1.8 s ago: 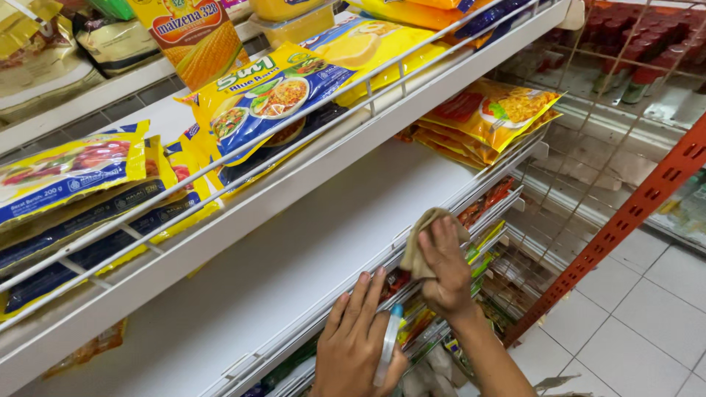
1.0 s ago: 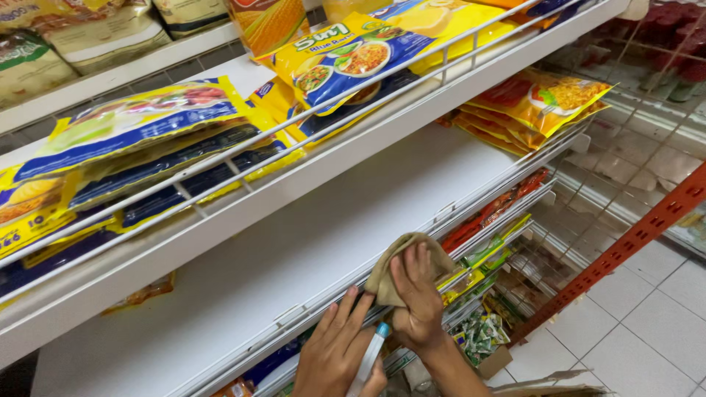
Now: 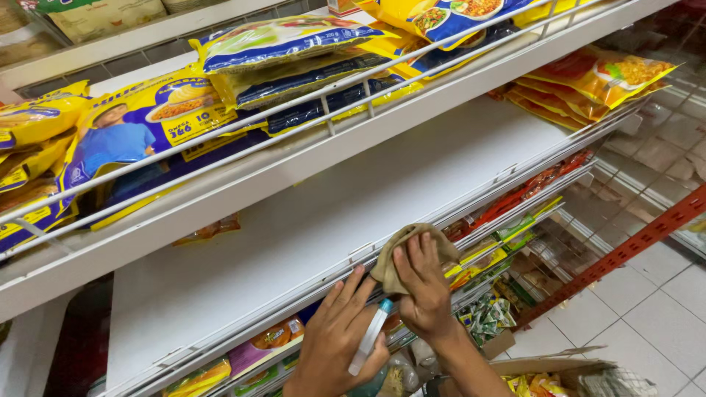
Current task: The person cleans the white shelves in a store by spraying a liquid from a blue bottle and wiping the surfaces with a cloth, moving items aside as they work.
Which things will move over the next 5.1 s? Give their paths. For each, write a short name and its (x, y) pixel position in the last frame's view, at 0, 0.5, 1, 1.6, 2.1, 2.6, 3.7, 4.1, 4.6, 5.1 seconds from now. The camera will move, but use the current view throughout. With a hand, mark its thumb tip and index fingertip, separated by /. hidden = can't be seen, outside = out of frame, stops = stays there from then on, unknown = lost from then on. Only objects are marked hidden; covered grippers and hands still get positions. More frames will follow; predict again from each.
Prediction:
olive-beige cleaning cloth: (406, 251) (388, 264) (377, 270) (378, 275) (322, 305) (211, 367) (240, 350) (234, 363) (225, 365) (310, 312)
blue spray bottle: (370, 341) (341, 358) (337, 370) (317, 389) outside outside outside outside outside outside
left hand: (381, 336)/(376, 311) (351, 351)/(350, 324) (347, 364)/(342, 334) (326, 379)/(324, 347) outside/(259, 384) outside outside outside outside outside
right hand: (412, 276)/(401, 243) (405, 296)/(384, 257) (381, 301)/(358, 270) (386, 298)/(365, 269) (337, 333)/(305, 306) outside/(166, 391) (243, 375)/(202, 358) outside/(182, 392) (225, 395)/(181, 381) (325, 332)/(307, 304)

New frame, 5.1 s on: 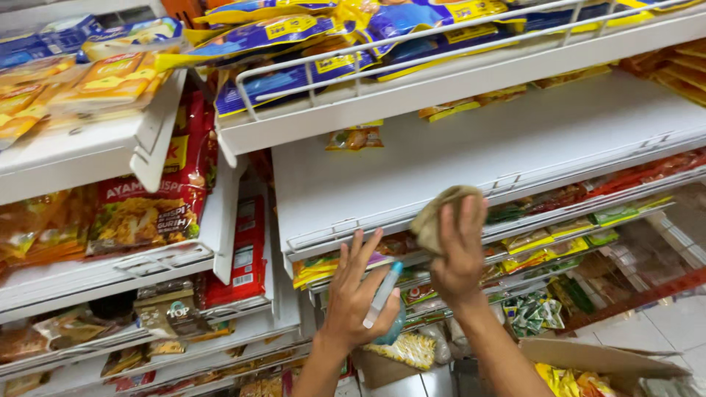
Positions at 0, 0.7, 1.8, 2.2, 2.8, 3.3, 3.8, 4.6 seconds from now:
olive-beige cleaning cloth: (441, 216) (454, 212) (556, 182) (671, 156) outside outside outside (629, 196)
blue spray bottle: (384, 304) (423, 287) (524, 248) (560, 233) (597, 220) (603, 217) (595, 241) (602, 244)
left hand: (393, 294)/(389, 269) (434, 276)/(431, 255) (534, 243)/(532, 222) (567, 232)/(565, 213) (607, 222)/(602, 199) (610, 216)/(606, 195) (601, 241)/(610, 219) (607, 245)/(612, 218)
right hand: (446, 238)/(446, 205) (441, 240)/(432, 213) (546, 205)/(571, 173) (655, 166)/(691, 139) outside (704, 164)/outside outside (624, 207)/(652, 184)

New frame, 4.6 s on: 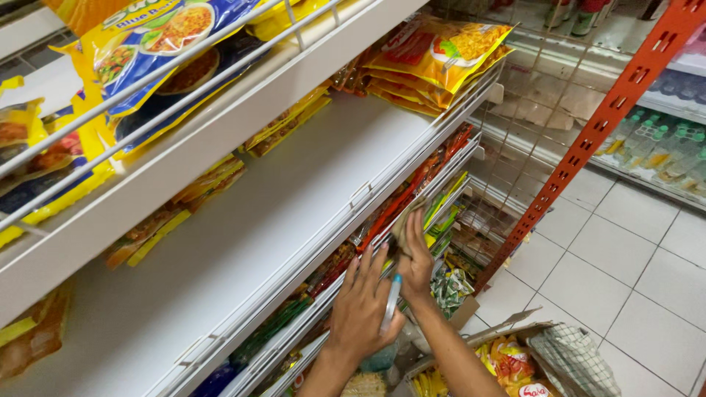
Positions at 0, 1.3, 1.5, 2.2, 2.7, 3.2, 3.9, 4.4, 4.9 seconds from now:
olive-beige cleaning cloth: (404, 227) (467, 166) (455, 179) (390, 356) outside outside (446, 336) (403, 230) (418, 212)
blue spray bottle: (389, 311) (424, 266) (418, 283) outside outside outside outside (374, 315) (378, 311)
left hand: (395, 309)/(387, 274) (426, 271)/(422, 240) (422, 290)/(424, 258) outside outside outside (372, 389)/(372, 363) (380, 310)/(376, 280) (385, 306)/(380, 278)
right hand: (408, 237)/(414, 209) (465, 186)/(471, 151) (454, 201)/(458, 168) (404, 350)/(398, 333) outside outside (459, 338)/(456, 324) (402, 249)/(407, 218) (414, 233)/(423, 203)

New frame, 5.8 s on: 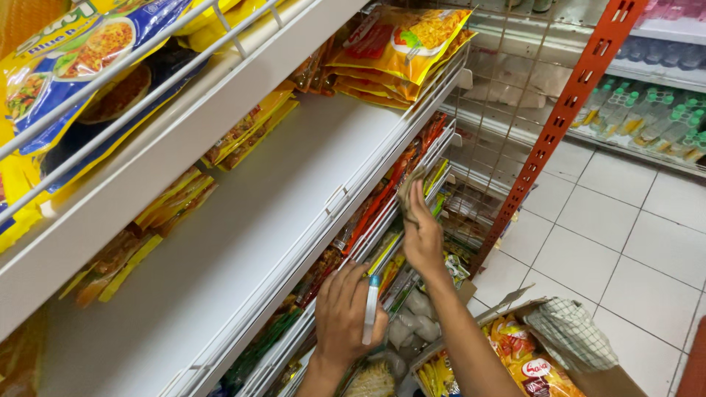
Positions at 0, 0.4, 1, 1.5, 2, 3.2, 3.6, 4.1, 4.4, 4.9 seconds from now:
olive-beige cleaning cloth: (408, 192) (378, 242) (375, 234) (364, 249) (371, 248) (295, 345) (315, 317) (316, 318) (280, 376) (279, 371)
blue spray bottle: (370, 312) (370, 308) (346, 346) (344, 353) (340, 364) outside outside outside outside outside
left hand: (376, 305)/(367, 279) (378, 304)/(364, 274) (356, 343)/(349, 314) (353, 353)/(339, 321) (348, 363)/(337, 338) outside outside outside outside outside
right hand: (408, 211)/(412, 180) (390, 253)/(377, 227) (383, 255)/(376, 222) (374, 264)/(368, 231) (381, 266)/(371, 233) (309, 361)/(295, 332) (340, 340)/(313, 309) (329, 335)/(311, 306) outside/(272, 375) (310, 395)/(270, 374)

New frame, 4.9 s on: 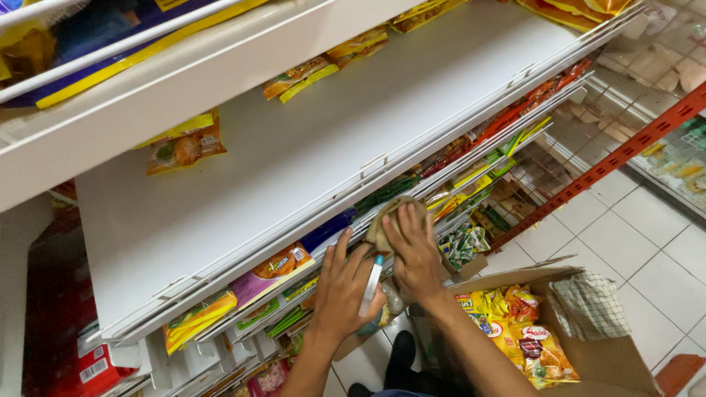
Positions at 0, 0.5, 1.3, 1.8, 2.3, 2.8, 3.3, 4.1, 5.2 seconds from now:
olive-beige cleaning cloth: (390, 221) (384, 229) (346, 261) (291, 300) (253, 333) (251, 328) (248, 329) (273, 309) (298, 291)
blue spray bottle: (372, 290) (370, 295) (291, 359) outside outside outside outside outside outside
left hand: (378, 289)/(372, 263) (379, 292)/(375, 265) (300, 336)/(293, 315) outside/(233, 389) outside outside outside outside (265, 381)/(255, 356)
right hand: (406, 250)/(387, 218) (398, 258)/(377, 225) (364, 289)/(345, 251) (305, 325)/(277, 299) (267, 362)/(226, 347) (261, 361)/(212, 365) (247, 361)/(198, 363) (284, 328)/(236, 334) (310, 313)/(285, 294)

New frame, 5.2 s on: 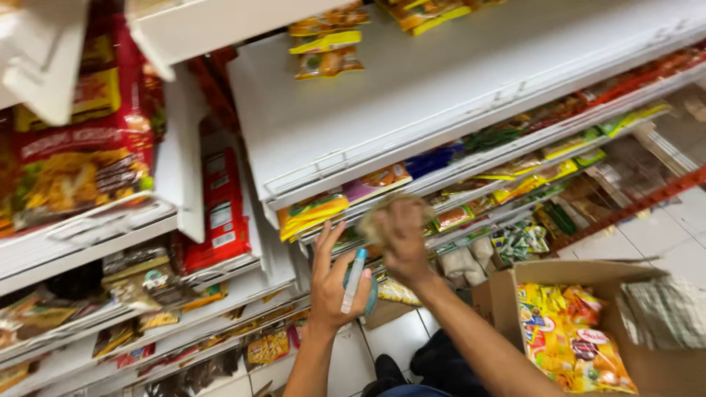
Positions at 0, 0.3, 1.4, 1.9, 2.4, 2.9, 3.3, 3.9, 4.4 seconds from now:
olive-beige cleaning cloth: (386, 218) (447, 187) (568, 141) (622, 121) (679, 97) (615, 122) (519, 158) (345, 243) (370, 318)
blue spray bottle: (357, 286) (384, 275) (515, 212) (572, 184) (590, 173) (566, 192) (464, 240) (330, 340) (335, 387)
left hand: (365, 271)/(359, 249) (393, 266)/(392, 244) (528, 207)/(524, 188) (583, 181)/(578, 163) (599, 170)/(596, 154) (576, 186)/(577, 168) (473, 232)/(471, 214) (333, 324)/(322, 305) (329, 369)/(329, 348)
right hand: (391, 243)/(377, 216) (437, 209)/(447, 178) (545, 156)/(581, 130) (604, 143)/(633, 110) (661, 113)/(691, 82) (601, 146)/(627, 109) (513, 183)/(526, 148) (347, 268)/(335, 233) (377, 312)/(373, 293)

